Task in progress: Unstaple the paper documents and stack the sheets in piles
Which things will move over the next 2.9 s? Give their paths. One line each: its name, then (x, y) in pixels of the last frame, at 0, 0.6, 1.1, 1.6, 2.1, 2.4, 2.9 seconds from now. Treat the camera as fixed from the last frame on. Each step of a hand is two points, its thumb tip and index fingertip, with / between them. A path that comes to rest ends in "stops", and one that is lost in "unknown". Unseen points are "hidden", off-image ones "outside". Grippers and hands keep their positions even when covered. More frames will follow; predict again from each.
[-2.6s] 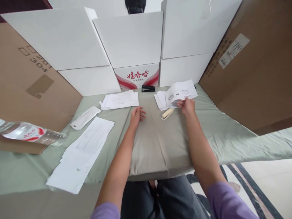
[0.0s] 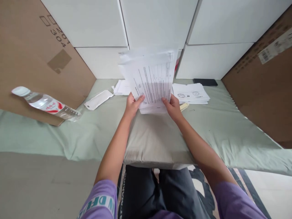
stack of printed sheets: (151, 81) (153, 97) (144, 85) (139, 89) (135, 79) (131, 85) (132, 84)
left hand: (144, 95)/(140, 87) (146, 99)/(144, 96) (138, 95)/(137, 90) (136, 98)/(135, 94) (139, 95)/(143, 98) (138, 96)/(141, 100) (140, 96)/(142, 101)
right hand: (162, 99)/(160, 95) (163, 100)/(161, 96) (159, 100)/(157, 99) (152, 102)/(153, 101) (150, 82)/(149, 80) (146, 83)/(145, 82) unknown

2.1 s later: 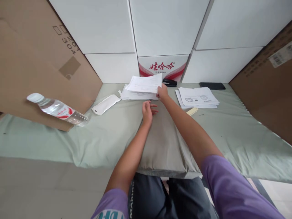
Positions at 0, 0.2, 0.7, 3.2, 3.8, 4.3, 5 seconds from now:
stack of printed sheets: (145, 84) (140, 89) (143, 91) stops
stamped paper document: hidden hidden hidden (182, 89) (180, 83) (165, 85) (161, 94)
left hand: (148, 100)/(151, 102) (146, 100)/(149, 104) (148, 100)/(149, 105) (153, 98)/(152, 97) (148, 88)/(146, 87) (162, 80)/(156, 76) (143, 98)/(147, 93)

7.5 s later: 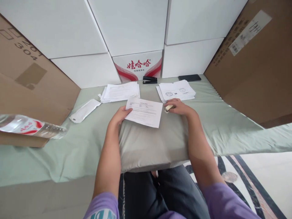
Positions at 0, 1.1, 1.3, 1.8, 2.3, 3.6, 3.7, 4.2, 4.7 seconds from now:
left hand: (135, 109)/(135, 109) (135, 111)/(135, 111) (135, 111)/(135, 111) (135, 112)/(135, 112) (135, 111)/(135, 111) (163, 107)/(159, 106) (163, 107)/(160, 106) (164, 106)/(160, 105) (162, 113)/(160, 108)

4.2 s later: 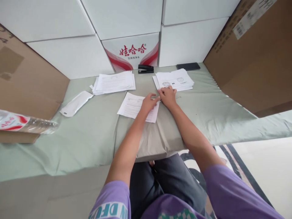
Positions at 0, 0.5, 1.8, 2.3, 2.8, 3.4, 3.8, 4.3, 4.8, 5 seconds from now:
stamped paper document: (136, 106) (136, 106) (149, 88) (140, 96) (140, 95) (182, 78) (176, 77) (174, 77) stops
cream stapler: (159, 99) (163, 97) (168, 96) stops
left hand: (160, 97)/(157, 96) (159, 104)/(157, 99) (134, 85)/(133, 83) unknown
right hand: (159, 90)/(162, 96) (164, 87)/(166, 94) (167, 83)/(170, 72) (154, 98)/(151, 93) (148, 96)/(150, 99) (182, 87)/(185, 83) (177, 83)/(178, 81) (176, 81)/(176, 78) (177, 84)/(177, 82) (176, 83)/(175, 83)

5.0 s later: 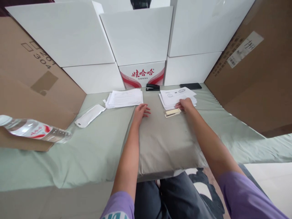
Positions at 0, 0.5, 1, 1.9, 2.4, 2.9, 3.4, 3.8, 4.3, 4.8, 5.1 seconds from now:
printed paper document: hidden hidden hidden hidden hidden hidden (131, 96) (138, 107) (150, 101) (150, 102) (155, 102)
left hand: (147, 106)/(147, 106) (147, 106)/(148, 106) (146, 105)/(147, 106) (138, 109)/(139, 103) (138, 109)/(138, 103) (137, 107)/(138, 105) (134, 106)/(136, 104) (145, 113)/(146, 114) (152, 114)/(153, 113) (155, 115)/(153, 115) (133, 104)/(129, 100)
right hand: (180, 100)/(179, 100) (165, 99)/(169, 95) (163, 99)/(165, 95) (143, 116)/(142, 117) (142, 117)/(141, 117) (143, 117)/(141, 118) (144, 117)/(143, 117) (150, 109)/(148, 109) (153, 108)/(152, 106) (157, 105)/(155, 104) (160, 107)/(159, 106)

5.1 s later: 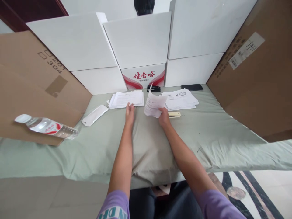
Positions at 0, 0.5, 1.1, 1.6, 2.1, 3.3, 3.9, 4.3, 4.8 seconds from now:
printed paper document: (154, 103) (151, 104) (149, 107) (147, 112) (146, 114) (170, 137) stops
cream stapler: (174, 115) (174, 115) (174, 115) (174, 115) (174, 115) (172, 115) (168, 115) stops
left hand: (133, 105)/(130, 101) (137, 106)/(135, 102) (134, 106)/(133, 108) (135, 107)/(132, 105) (137, 109)/(138, 108) (156, 125)/(155, 125) (156, 124)/(155, 124) (155, 123)/(155, 123) (164, 115)/(164, 117)
right hand: (159, 109)/(158, 107) (160, 109)/(160, 110) (163, 107)/(163, 109) (162, 108)/(160, 109) (163, 104)/(158, 107) (181, 109)/(182, 112) (164, 108)/(166, 111) stops

